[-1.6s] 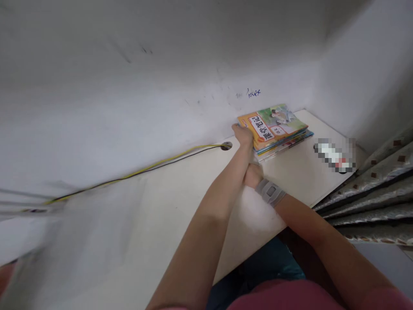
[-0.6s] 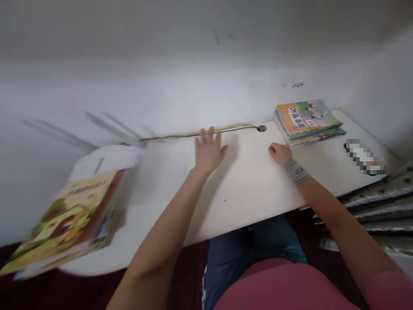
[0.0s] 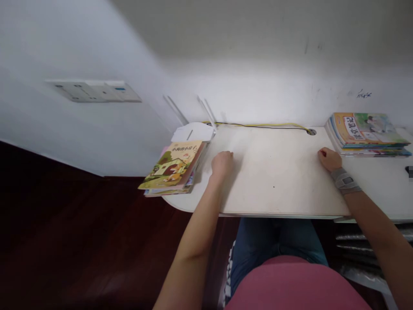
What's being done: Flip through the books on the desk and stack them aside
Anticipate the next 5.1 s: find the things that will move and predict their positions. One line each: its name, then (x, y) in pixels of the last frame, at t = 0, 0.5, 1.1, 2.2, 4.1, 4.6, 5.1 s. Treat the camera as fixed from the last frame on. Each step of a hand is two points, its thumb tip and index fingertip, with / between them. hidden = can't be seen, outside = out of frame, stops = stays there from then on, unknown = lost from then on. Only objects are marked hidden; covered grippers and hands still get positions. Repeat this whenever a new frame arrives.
yellow picture book with a house on the cover: (173, 165) (173, 165) (173, 165) (171, 173) hidden (285, 169) (276, 171)
clear plastic book cover: (223, 153) (283, 131) (282, 172) (280, 170) hidden (271, 169) (264, 171)
left hand: (230, 154)/(230, 158) (272, 132)/(273, 120) (256, 175)/(262, 167) (200, 172)/(188, 162) unknown
right hand: (320, 151)/(319, 153) (289, 172)/(305, 153) (311, 197)/(308, 185) (312, 181)/(312, 170) (313, 179)/(311, 168) (311, 178)/(308, 170) (288, 190)/(286, 180)

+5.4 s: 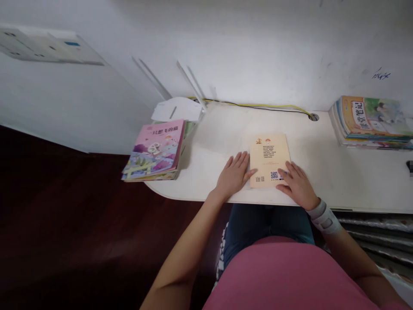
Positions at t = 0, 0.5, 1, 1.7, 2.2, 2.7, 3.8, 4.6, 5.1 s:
left hand: (255, 171)/(249, 155) (250, 168)/(248, 154) (257, 177)/(253, 163) (264, 187)/(261, 167) (245, 181)/(248, 174) (272, 170)/(239, 156) (291, 178)/(303, 168) (305, 184)/(307, 166) (303, 155)/(296, 148)
right hand: (277, 186)/(278, 171) (277, 184)/(277, 173) (273, 185)/(274, 173) (276, 182)/(274, 173) (273, 185)/(274, 174) (279, 180)/(275, 170) (310, 174)/(310, 162) stops

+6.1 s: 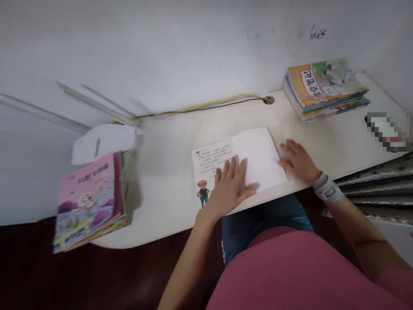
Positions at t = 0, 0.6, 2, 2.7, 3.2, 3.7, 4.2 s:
yellow picture book with a house on the cover: (236, 165) (240, 165) (243, 164) (245, 166) (248, 165) (251, 162) (251, 158)
clear plastic book cover: (232, 160) (232, 160) (239, 160) (241, 163) (245, 161) (247, 159) (247, 155)
left hand: (256, 188)/(246, 159) (262, 190)/(262, 167) (210, 173)/(202, 165) (204, 174)/(207, 165) (206, 176)/(206, 166) (211, 177)/(211, 165) (239, 178)/(240, 159)

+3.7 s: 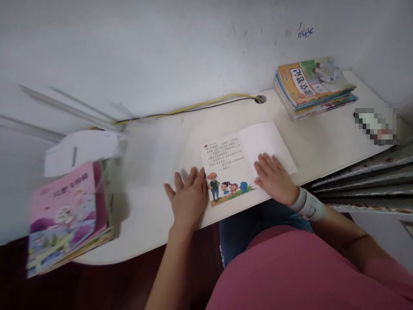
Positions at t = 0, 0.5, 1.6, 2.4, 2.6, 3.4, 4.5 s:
yellow picture book with a house on the cover: (245, 163) (245, 159) (250, 161) (252, 156) (250, 156) (248, 157) (263, 149)
clear plastic book cover: (241, 160) (241, 156) (245, 158) (247, 154) (245, 154) (217, 166) (222, 166)
left hand: (204, 181)/(204, 169) (234, 180)/(234, 161) (220, 178)/(210, 167) (220, 171)/(210, 161) (212, 172)/(206, 163) (192, 175)/(200, 177) (251, 170)/(239, 158)
right hand: (258, 178)/(256, 163) (252, 184)/(252, 168) (260, 179)/(259, 165) (260, 174)/(258, 160) (260, 173)/(258, 160) (249, 181)/(248, 165) (285, 151)/(283, 144)

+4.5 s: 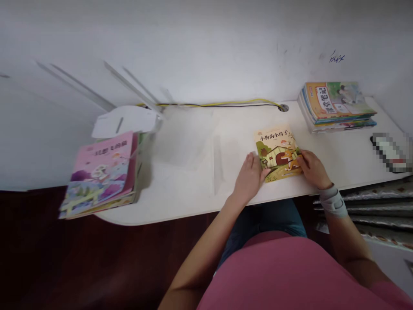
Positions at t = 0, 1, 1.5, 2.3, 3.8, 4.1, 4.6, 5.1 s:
yellow picture book with a house on the cover: (279, 153) (271, 155) (267, 155) (272, 156) (273, 158) (273, 159) stops
clear plastic book cover: (239, 161) (232, 158) (226, 158) (230, 164) (229, 167) (227, 167) stops
left hand: (265, 170)/(255, 157) (248, 169)/(244, 155) (244, 169)/(233, 154) (245, 150)/(238, 139) (246, 150)/(237, 135) (222, 147)/(223, 143) (220, 157)/(223, 147) (213, 162)/(224, 152)
right hand: (299, 159)/(297, 152) (251, 164)/(244, 151) (247, 165)/(240, 155) (250, 143)/(249, 132) (247, 146)/(249, 140) (247, 145)/(246, 138) (248, 144)/(245, 137) (246, 148)/(245, 143)

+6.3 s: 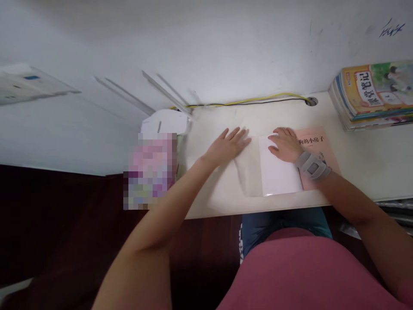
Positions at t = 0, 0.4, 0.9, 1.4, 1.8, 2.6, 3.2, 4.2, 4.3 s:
yellow picture book with a house on the cover: (297, 162) (298, 160) (296, 159) (294, 160) (292, 161) (292, 161) (291, 161) (286, 168) (294, 173)
clear plastic book cover: (249, 165) (252, 166) (254, 166) (255, 167) (257, 167) (256, 167) (257, 167) (252, 188) (272, 185)
left hand: (237, 146)/(248, 140) (284, 187)/(283, 167) (263, 175)/(248, 155) (262, 175)/(248, 155) (262, 174)/(247, 155) (262, 175)/(248, 156) (261, 175)/(248, 155) (237, 180)/(229, 162) (258, 200)/(246, 164)
right hand: (270, 147)/(269, 142) (271, 146)/(269, 141) (278, 162)/(278, 139) (278, 168)/(278, 145) (271, 168)/(276, 143) (276, 163)/(279, 142) (275, 173)/(279, 149) (283, 196)/(280, 175) (296, 192)/(286, 178)

